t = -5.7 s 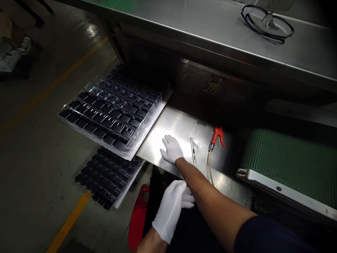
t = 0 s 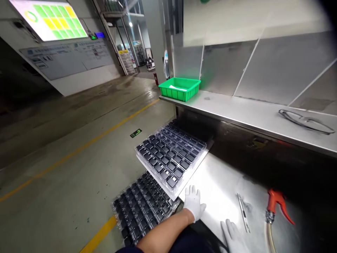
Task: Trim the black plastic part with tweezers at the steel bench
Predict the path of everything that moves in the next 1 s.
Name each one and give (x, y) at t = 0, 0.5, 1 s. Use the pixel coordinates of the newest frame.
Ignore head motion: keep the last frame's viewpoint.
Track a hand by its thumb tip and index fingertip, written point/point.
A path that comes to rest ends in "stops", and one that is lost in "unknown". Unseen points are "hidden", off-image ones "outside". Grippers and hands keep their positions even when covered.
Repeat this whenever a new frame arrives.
left hand: (206, 204)/(203, 190) (203, 190)/(202, 179) (205, 189)/(202, 180)
right hand: (224, 242)/(224, 222) (230, 239)/(234, 215) unknown

